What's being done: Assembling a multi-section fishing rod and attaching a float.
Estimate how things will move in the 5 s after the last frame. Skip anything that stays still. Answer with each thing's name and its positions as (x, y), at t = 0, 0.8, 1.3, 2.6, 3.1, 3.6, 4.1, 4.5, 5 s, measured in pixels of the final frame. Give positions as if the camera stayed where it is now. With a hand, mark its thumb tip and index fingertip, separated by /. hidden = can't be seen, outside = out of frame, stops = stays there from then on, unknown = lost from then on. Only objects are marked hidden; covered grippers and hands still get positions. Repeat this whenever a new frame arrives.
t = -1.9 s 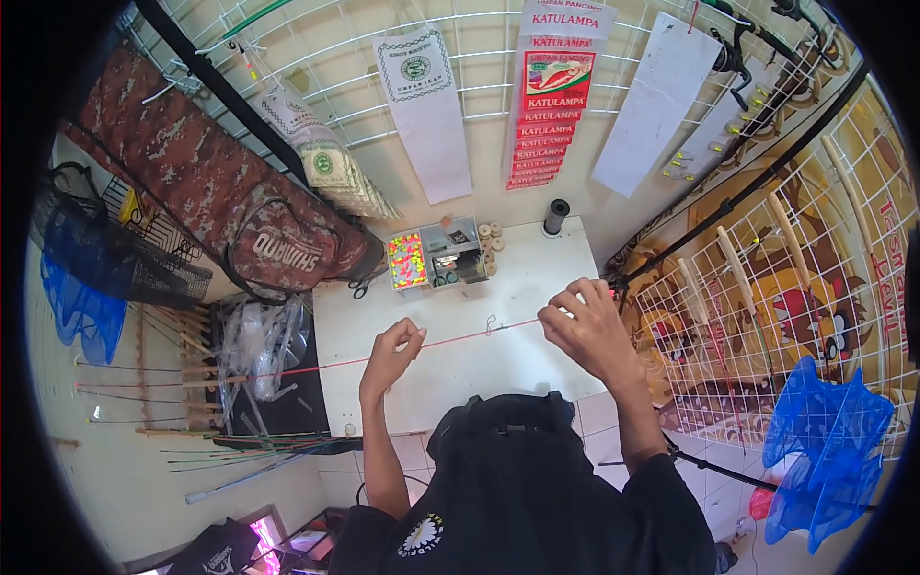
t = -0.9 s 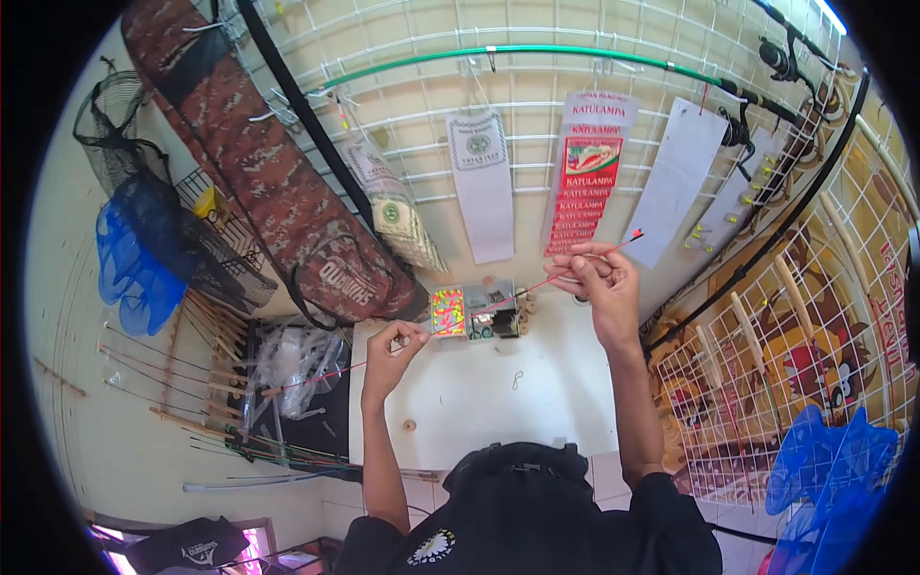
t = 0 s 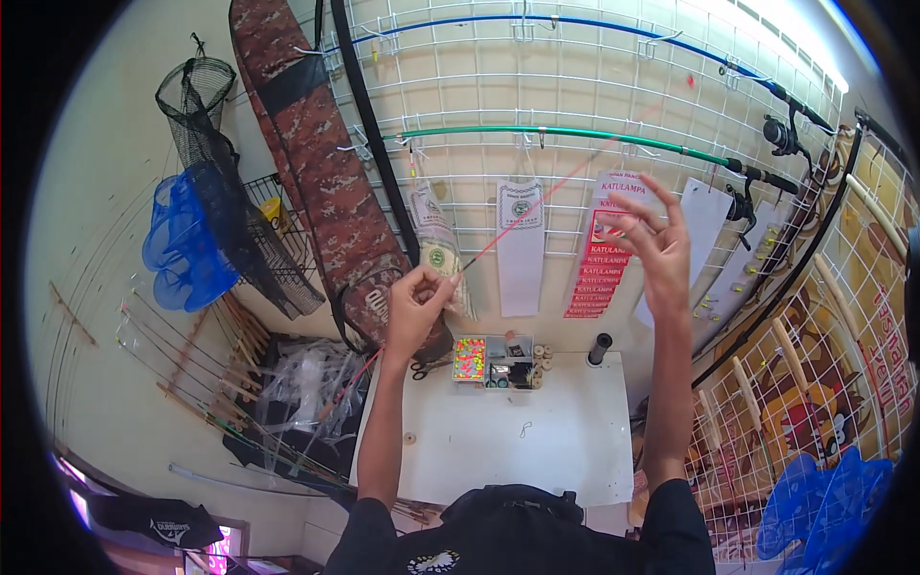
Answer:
red fishing rod with wooden handle: (466, 267) (457, 179) (451, 192) (484, 154) (497, 158) (517, 164) (543, 180) stops
left hand: (454, 278)/(447, 290) (459, 172)/(453, 188) (391, 205)/(390, 178) (323, 395)/(306, 389) (475, 339)/(472, 324) (516, 350)/(514, 347) (529, 393)/(526, 390) (525, 413)/(524, 409) (529, 411)/(525, 408)
right hand: (627, 221)/(641, 179) (413, 294)/(410, 279) (445, 264)/(439, 258) (473, 254)/(469, 246) (490, 260)/(489, 247) (517, 268)/(521, 255) (537, 278)/(539, 268) (535, 280)/(536, 273) (529, 332)/(534, 323)

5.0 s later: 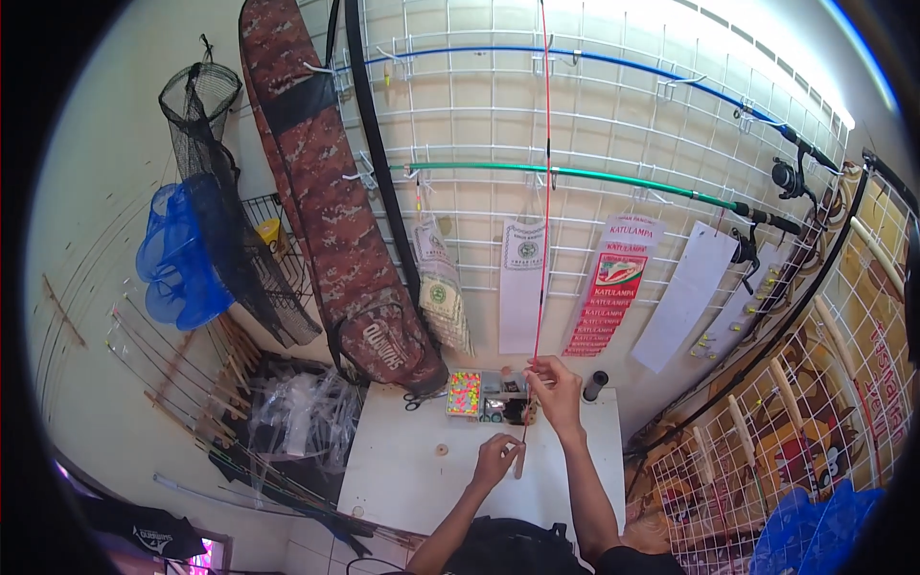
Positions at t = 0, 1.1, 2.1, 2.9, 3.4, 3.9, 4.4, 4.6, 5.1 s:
red fishing rod with wooden handle: (548, 218) (540, 234) (542, 238) (541, 244) (538, 245) (531, 243) (529, 233) stops
small wooden line spool: (441, 448) (441, 448) (441, 448) (441, 448) (455, 438) (460, 439) (460, 434) (461, 434) (467, 467)
left hand: (522, 447)/(518, 444) (521, 451)/(518, 450) (508, 458)/(505, 455) (450, 460)/(438, 437) (456, 456)/(453, 445) (463, 462)/(455, 446) (463, 459)/(454, 441) (462, 458)/(455, 438) (471, 478)/(463, 457)
right hand: (527, 372)/(532, 364) (523, 437)/(528, 431) (515, 443)/(514, 439) (515, 441)/(516, 436) (503, 442)/(503, 436) (501, 441)/(503, 432) (502, 438)/(505, 427) (506, 441)/(514, 428) (489, 468)/(489, 463)

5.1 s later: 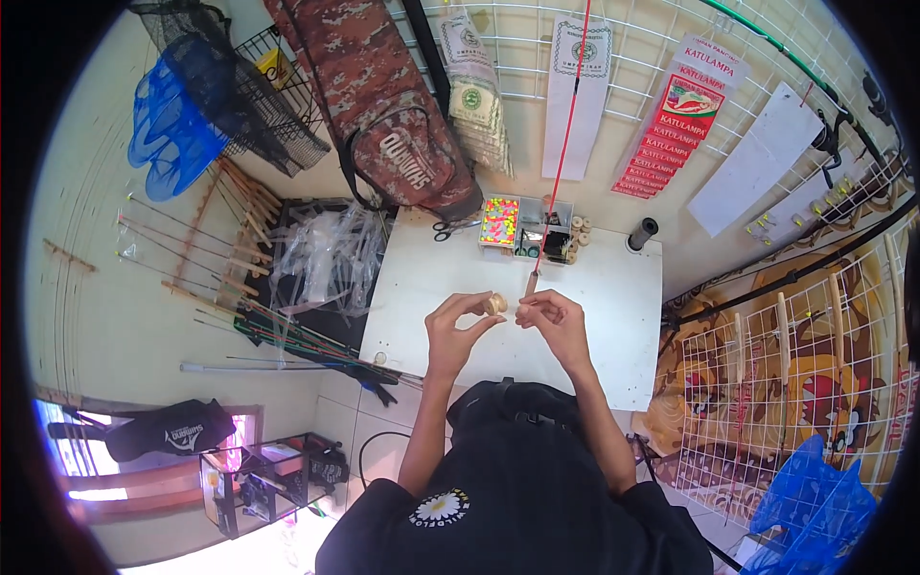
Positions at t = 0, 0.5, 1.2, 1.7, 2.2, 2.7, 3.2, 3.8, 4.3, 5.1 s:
small wooden line spool: (496, 303) (496, 337) (481, 353) (487, 379) (443, 353) (403, 313) (416, 311) (436, 329) (444, 318) (460, 316)
left hand: (501, 321)/(493, 294) (498, 353)/(489, 328) (485, 364)/(470, 343) (485, 390)/(478, 365) (445, 359)/(436, 338) (411, 330)/(405, 304) (428, 325)/(425, 304) (448, 349)/(440, 324) (458, 332)/(447, 317) (459, 333)/(457, 305)
right hand: (521, 311)/(521, 305) (517, 343)/(520, 320) (541, 367)/(541, 362) (580, 336)/(582, 335) (573, 317)/(575, 317) (555, 291)/(559, 292) (560, 295)/(562, 296) (569, 294)/(569, 295) (573, 285)/(571, 286) (496, 309)/(487, 292)

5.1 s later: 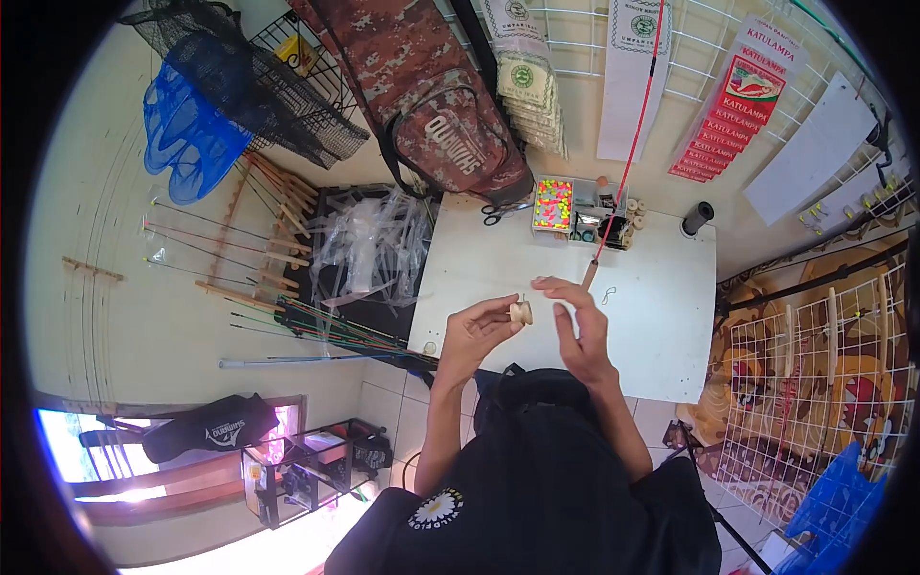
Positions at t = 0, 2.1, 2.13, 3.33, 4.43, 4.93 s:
small wooden line spool: (520, 312) (495, 311) (496, 314) (496, 317) (511, 320) (499, 314)
left hand: (518, 328)/(516, 297) (492, 321)/(489, 293) (493, 324)/(492, 295) (497, 338)/(494, 303) (506, 341)/(507, 305) (497, 333)/(492, 299)
right hand: (560, 305)/(551, 287) (672, 282)/(667, 276) (670, 282)/(665, 275) (554, 327)/(553, 325) (537, 332)/(534, 307) (571, 300)/(573, 298)

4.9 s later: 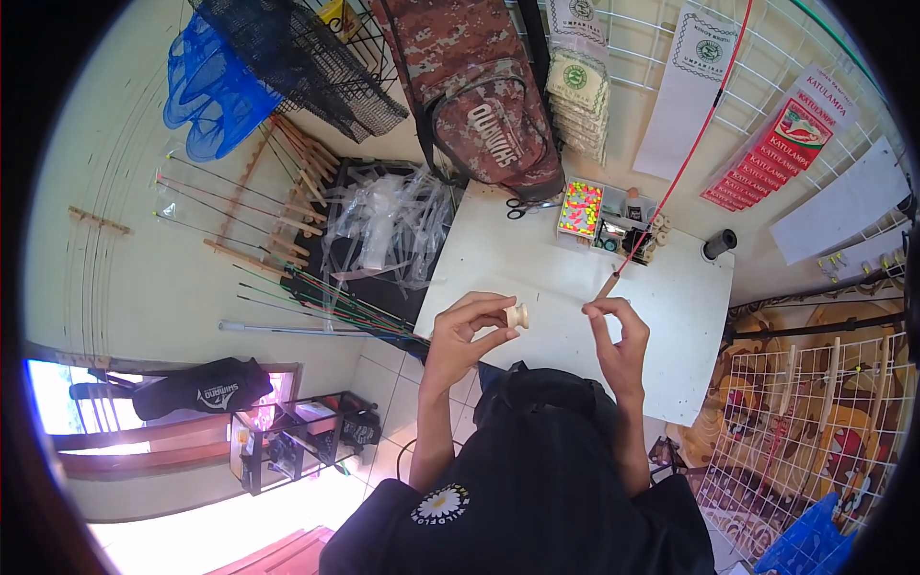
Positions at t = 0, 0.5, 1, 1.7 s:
small wooden line spool: (517, 316) (497, 303) (505, 329) (508, 317)
left hand: (513, 335)/(513, 300) (498, 323)/(491, 290) (502, 345)/(502, 312) (505, 339)/(502, 306)
right hand: (591, 312)/(592, 310) (641, 302)/(639, 303) (657, 302)/(667, 290) (535, 358)/(528, 372)

